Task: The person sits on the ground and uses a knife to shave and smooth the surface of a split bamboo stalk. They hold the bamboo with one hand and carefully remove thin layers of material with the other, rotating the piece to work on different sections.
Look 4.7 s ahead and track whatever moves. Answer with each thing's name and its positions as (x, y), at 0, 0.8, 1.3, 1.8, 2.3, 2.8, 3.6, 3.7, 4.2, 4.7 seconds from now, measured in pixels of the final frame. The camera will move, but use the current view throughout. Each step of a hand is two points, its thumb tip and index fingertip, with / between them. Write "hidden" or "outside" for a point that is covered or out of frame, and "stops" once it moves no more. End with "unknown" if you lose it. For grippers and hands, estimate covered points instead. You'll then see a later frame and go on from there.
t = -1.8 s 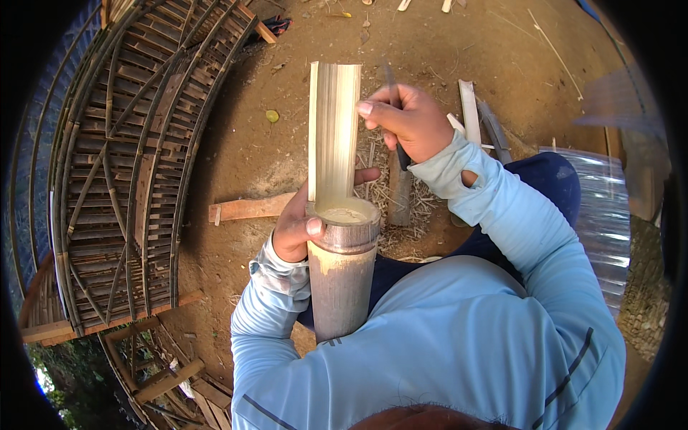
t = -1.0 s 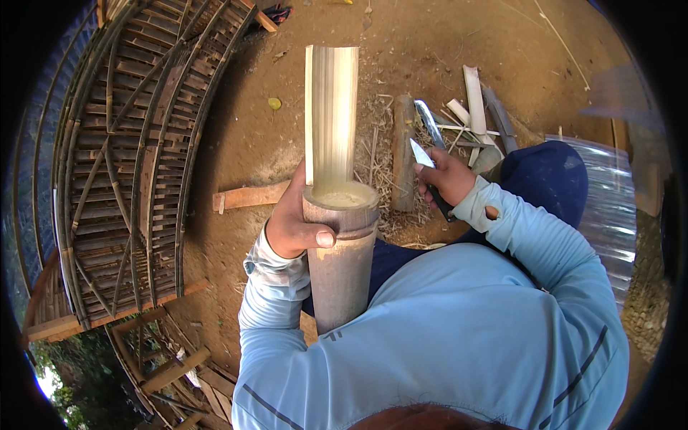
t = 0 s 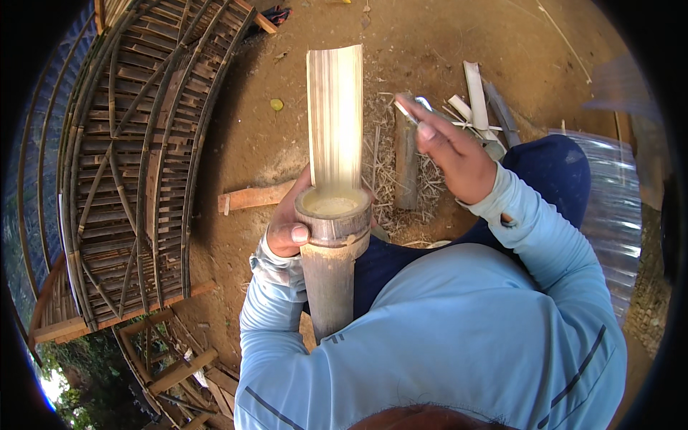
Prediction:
small black-handled knife: (421, 126) (369, 147) (370, 181) (373, 163) (371, 147) (372, 142) (377, 130) (386, 85) stops
left hand: (306, 234)/(345, 157) (314, 235)/(338, 158) (316, 235)/(337, 157) (319, 238)/(337, 157) (320, 242)/(336, 157) (325, 243)/(338, 157) (330, 243)/(338, 157) stops
right hand: (419, 134)/(402, 107) (388, 164)/(374, 143) (389, 189)/(372, 168) (394, 170)/(376, 150) (391, 152)/(379, 137) (393, 140)/(380, 122) (392, 122)/(382, 110) (391, 106)/(382, 95) (393, 91)/(385, 78) (389, 87)/(381, 76)

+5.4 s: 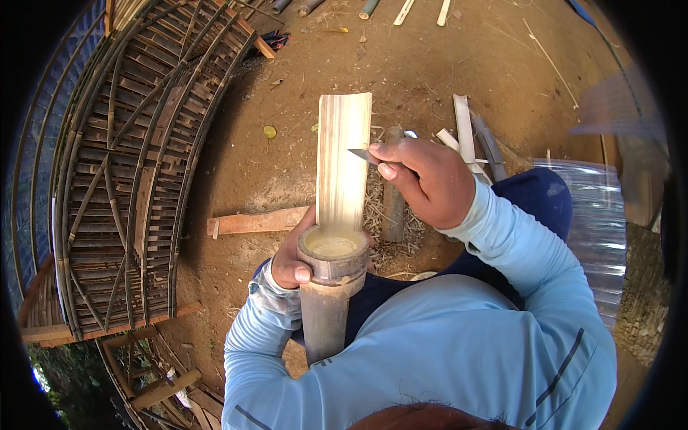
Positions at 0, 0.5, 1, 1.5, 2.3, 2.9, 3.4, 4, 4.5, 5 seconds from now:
small black-handled knife: (374, 159) (380, 145) (386, 128) (396, 90) (390, 142) (386, 143) (397, 136) (413, 110) (377, 168) (369, 182)
left hand: (306, 277)/(349, 198) (309, 276)/(349, 198) (310, 279)/(352, 199) (311, 278)/(356, 199) (310, 274)/(357, 199) (311, 277)/(358, 200) (312, 278)/(358, 199) (313, 282)/(358, 199) (322, 287)/(333, 197) (318, 284)/(331, 198)
right hand: (383, 170)/(377, 156) (391, 162)/(383, 149) (394, 150)/(387, 141) (400, 103)/(393, 92) (401, 161)/(393, 146) (398, 148)/(388, 132) (401, 137)/(393, 122) (419, 117)/(407, 104) (387, 177)/(386, 163) (378, 194)/(378, 181)

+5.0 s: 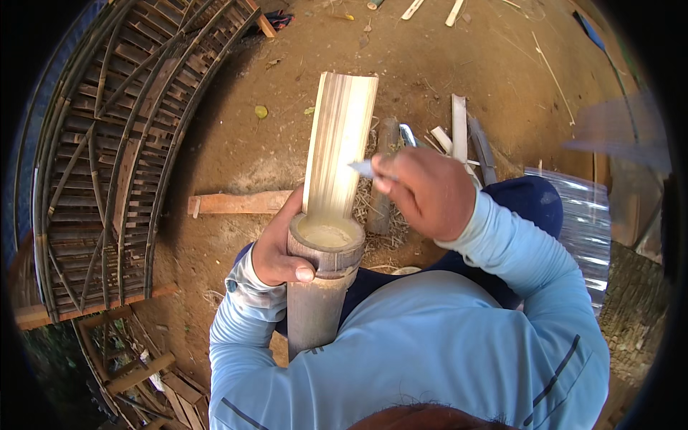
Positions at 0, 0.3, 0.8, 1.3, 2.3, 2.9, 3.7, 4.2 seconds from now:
small black-handled knife: (373, 172) (371, 180) (377, 141) (374, 183) (376, 113) (386, 97) (395, 74) (419, 61)
right hand: (382, 185)/(383, 172) (383, 174)/(381, 162) (384, 147)/(387, 130) (385, 180)/(384, 168) (379, 130)/(380, 116) (383, 107)/(386, 96) (358, 77)/(363, 86) (395, 64)/(403, 65)

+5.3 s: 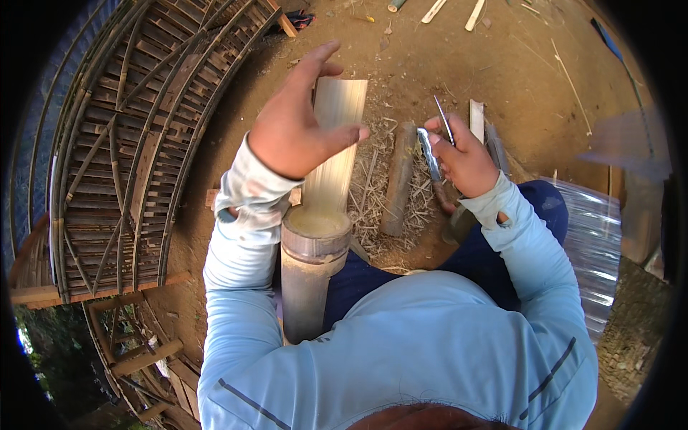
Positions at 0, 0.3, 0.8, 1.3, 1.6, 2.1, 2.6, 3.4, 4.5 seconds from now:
carved bamboo stalk section: (317, 220) (321, 221) (321, 223) (317, 226) (308, 224) (312, 236) (339, 240) (364, 240) (357, 232)
small black-handled knife: (448, 129) (457, 131) (452, 141) (454, 141) (450, 142) (442, 162) (444, 148) (445, 162) (388, 120)
left hand: (358, 130)/(333, 48) (376, 100)/(370, 92) (381, 94)/(372, 76) (367, 190)/(325, 76) (327, 189)/(334, 107) (241, 225)/(334, 213) (298, 285)/(350, 230) (366, 288)/(363, 208) (347, 295)/(359, 213)
right hand: (430, 139)/(428, 132) (439, 141)/(434, 137) (435, 151)/(431, 147) (435, 152)/(431, 146) (432, 153)/(431, 140) (437, 154)/(429, 143) (444, 131)/(428, 131) (443, 159)/(446, 178) (408, 119)/(367, 95)

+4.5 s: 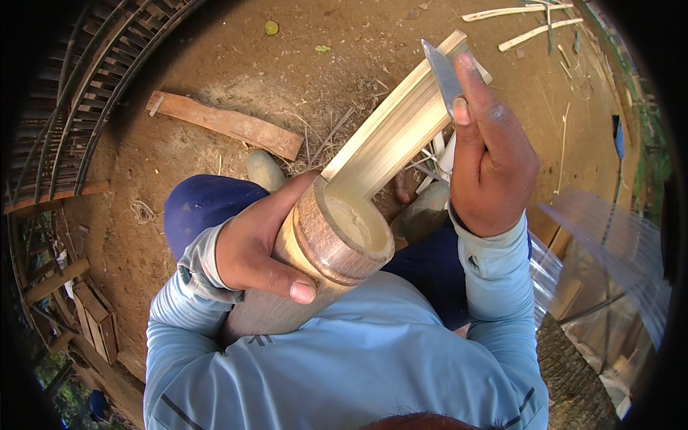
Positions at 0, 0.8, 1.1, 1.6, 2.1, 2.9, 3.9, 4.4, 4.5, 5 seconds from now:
small black-handled knife: (451, 99) (438, 94) (422, 112) (445, 95) (419, 111) (343, 182) (438, 159) (382, 211) (382, 205) (373, 210)
thin bamboo shaving: hidden hidden (418, 85) (418, 85) (418, 85) (418, 85) (306, 75) (323, 86) (342, 93) (351, 89)
left hand: (313, 306)/(344, 185) (309, 310)/(343, 176) (309, 307)/(339, 176) (308, 315)/(342, 178) (311, 304)/(338, 177) (315, 298)/(340, 179) (326, 93)/(320, 87) (340, 125)/(333, 105) (347, 128)/(348, 111) (350, 126)/(353, 105)
right hand: (467, 110)/(457, 58) (448, 109)/(442, 66) (429, 137)/(419, 84) (455, 114)/(447, 63) (434, 134)/(416, 83) (388, 198)/(355, 163) (428, 172)/(426, 132) (405, 232)/(393, 194) (406, 232)/(392, 195) (406, 234)/(390, 202)

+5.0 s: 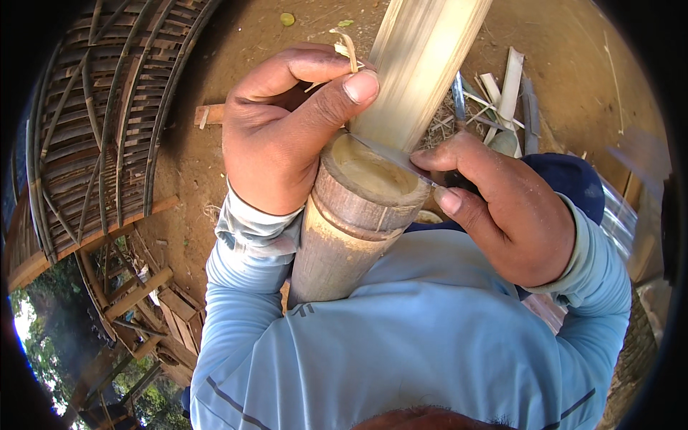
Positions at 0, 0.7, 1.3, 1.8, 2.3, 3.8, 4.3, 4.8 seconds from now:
carved bamboo stalk section: (373, 170) (376, 167) (380, 169) (375, 166) hidden (378, 168) (359, 176) (369, 176)
small black-handled knife: (414, 172) (419, 169) (465, 104) (469, 81) (481, 77) (458, 89) (468, 101) (461, 79)
thin bamboo shaving: (351, 56) (306, 37) hidden hidden hidden hidden hidden hidden
left hand: (357, 93)/(351, 72) (329, 73)/(329, 55) (325, 259)/(361, 127) (321, 250)/(367, 132) unknown
right hand: (453, 192)/(431, 160) (446, 184)/(422, 164) (495, 116)/(473, 78) (489, 93)/(474, 62) (488, 91)/(481, 58) (472, 106)/(453, 51) (478, 118)/(458, 70) (469, 95)/(458, 69)

